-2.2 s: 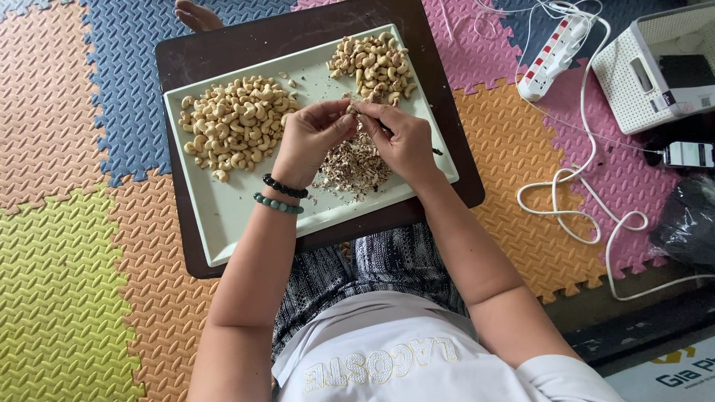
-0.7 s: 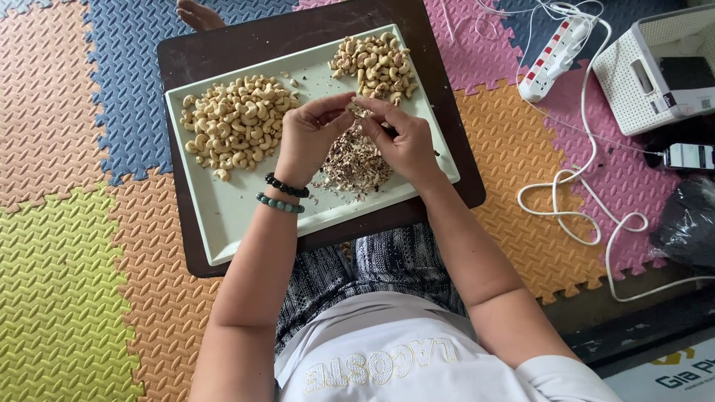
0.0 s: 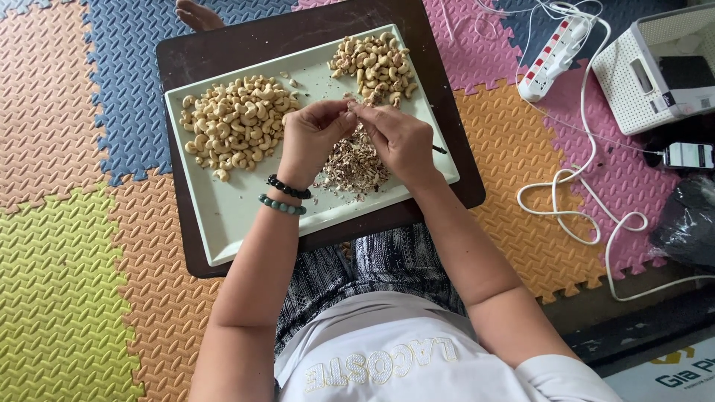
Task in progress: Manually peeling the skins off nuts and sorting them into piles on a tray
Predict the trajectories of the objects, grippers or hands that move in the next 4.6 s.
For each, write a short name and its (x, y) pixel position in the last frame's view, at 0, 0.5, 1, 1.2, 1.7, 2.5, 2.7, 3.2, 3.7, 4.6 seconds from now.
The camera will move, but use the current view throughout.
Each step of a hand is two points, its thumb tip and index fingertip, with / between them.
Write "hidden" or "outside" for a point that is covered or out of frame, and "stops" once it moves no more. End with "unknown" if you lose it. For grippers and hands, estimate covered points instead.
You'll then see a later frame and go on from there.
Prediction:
small black-handled peeling knife: (397, 130) (392, 128) (389, 130) (389, 130) (389, 130) (388, 131) (388, 131) (400, 127) (391, 130) (415, 116)
left hand: (351, 114)/(350, 103) (340, 105)/(346, 101) (348, 114)/(345, 97) (349, 112)/(347, 97) (354, 117)/(351, 105) (354, 118)/(348, 102) (355, 118)/(349, 103) (347, 116)/(348, 111) (353, 116)/(345, 99) (341, 81)/(352, 75)
right hand: (365, 121)/(354, 111) (367, 115)/(360, 101) (364, 120)/(359, 103) (364, 118)/(359, 102) (363, 117)/(359, 104) (355, 120)/(357, 105) (357, 121)/(357, 105) (366, 117)/(355, 100) (365, 118)/(363, 102) (393, 99)/(402, 77)

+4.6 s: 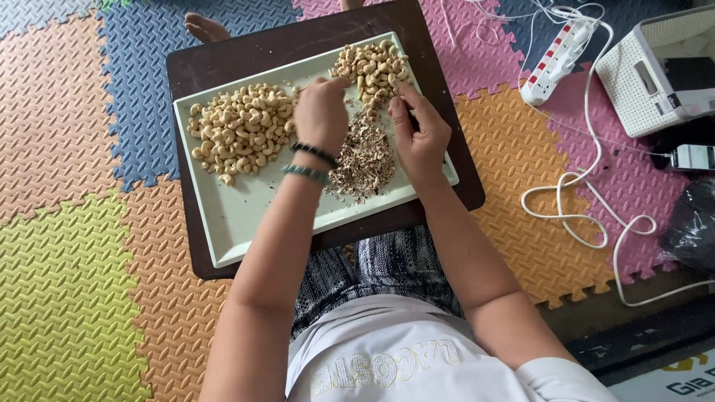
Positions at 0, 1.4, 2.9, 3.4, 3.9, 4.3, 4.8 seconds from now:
small black-handled peeling knife: (413, 121) (386, 138) (388, 133) (388, 134) (397, 136) (387, 134) (387, 133)
left hand: (342, 89)/(353, 83) (343, 121)/(345, 103) (350, 118)/(346, 109) stops
right hand: (392, 105)/(400, 83) (363, 127)/(355, 119) (366, 122)/(361, 104) stops

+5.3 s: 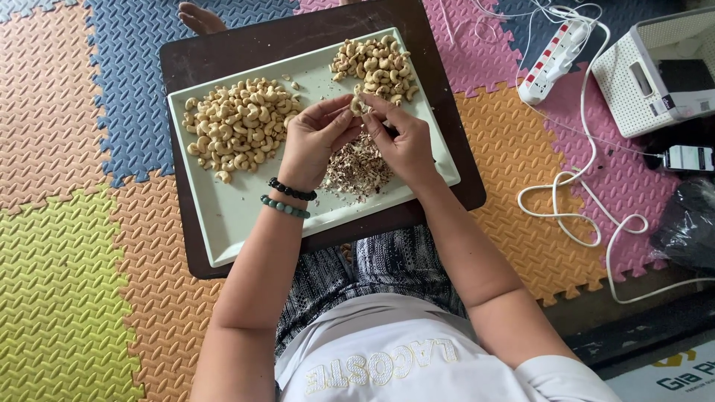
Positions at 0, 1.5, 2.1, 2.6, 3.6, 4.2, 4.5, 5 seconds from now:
small black-handled peeling knife: (392, 131) (410, 118) (409, 121) (385, 130) (379, 134) (381, 135) (389, 135) (416, 142)
left hand: (349, 113)/(347, 99) (335, 87)/(346, 83) (356, 86)/(356, 86) (342, 121)/(331, 99) (348, 122)/(332, 99) (347, 122)/(328, 97) (348, 123)/(330, 97) (237, 98)/(234, 82)
right hand: (366, 115)/(361, 96) (387, 100)/(390, 77) (385, 105)/(389, 80) (360, 118)/(359, 103) (357, 122)/(347, 112) (358, 121)/(352, 108) (357, 119)/(351, 108) (389, 108)/(399, 78)

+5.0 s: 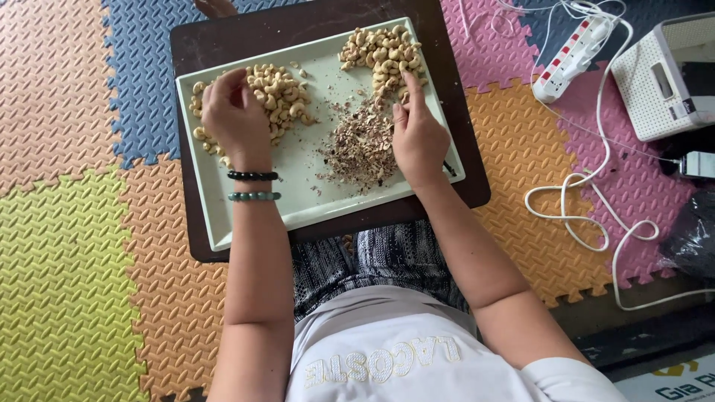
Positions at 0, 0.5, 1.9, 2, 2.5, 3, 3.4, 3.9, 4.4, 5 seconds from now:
small black-handled peeling knife: (426, 138) (428, 142) (402, 108) (397, 115) (385, 124) (384, 127) (386, 126) (388, 126) (388, 129) (395, 128)
cashew nut: hidden hidden (358, 82) (348, 85) (347, 101) (349, 102) (348, 105) stops
left hand: (247, 89)/(245, 72) (232, 77)/(230, 63) (359, 89)/(361, 82) (348, 93)/(347, 82) (344, 112)/(343, 95) (344, 113)/(347, 90) (342, 109)/(345, 88) (343, 113)/(346, 93) (345, 116)/(349, 98) (339, 111)/(345, 104)
right hand: (399, 103)/(410, 72) (405, 110)/(416, 78) (384, 87)/(378, 72) (375, 93)/(366, 82) (361, 112)/(353, 98) (360, 115)/(349, 102) (363, 114)/(355, 102) (359, 115)/(355, 96) (359, 116)/(357, 100) (359, 117)/(350, 102)

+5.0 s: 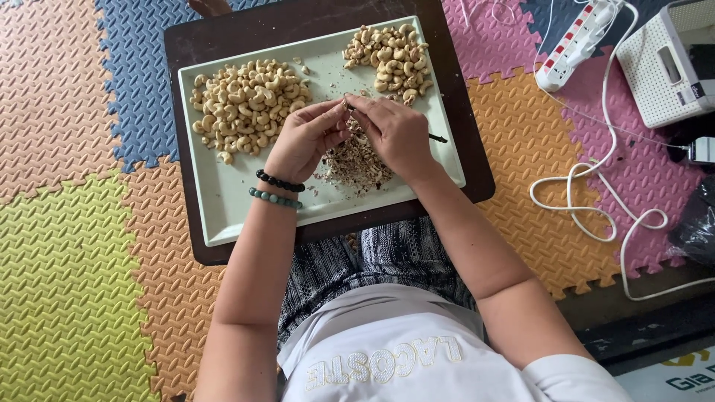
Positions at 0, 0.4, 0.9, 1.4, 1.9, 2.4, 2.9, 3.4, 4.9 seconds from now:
left hand: (337, 108)/(343, 100) (335, 109)/(343, 99) (333, 109)/(342, 105) (336, 109)/(345, 101) (342, 114)/(351, 105) (345, 112)/(346, 98) (343, 112)/(346, 105) (352, 115)/(344, 101) (353, 114)/(346, 103)

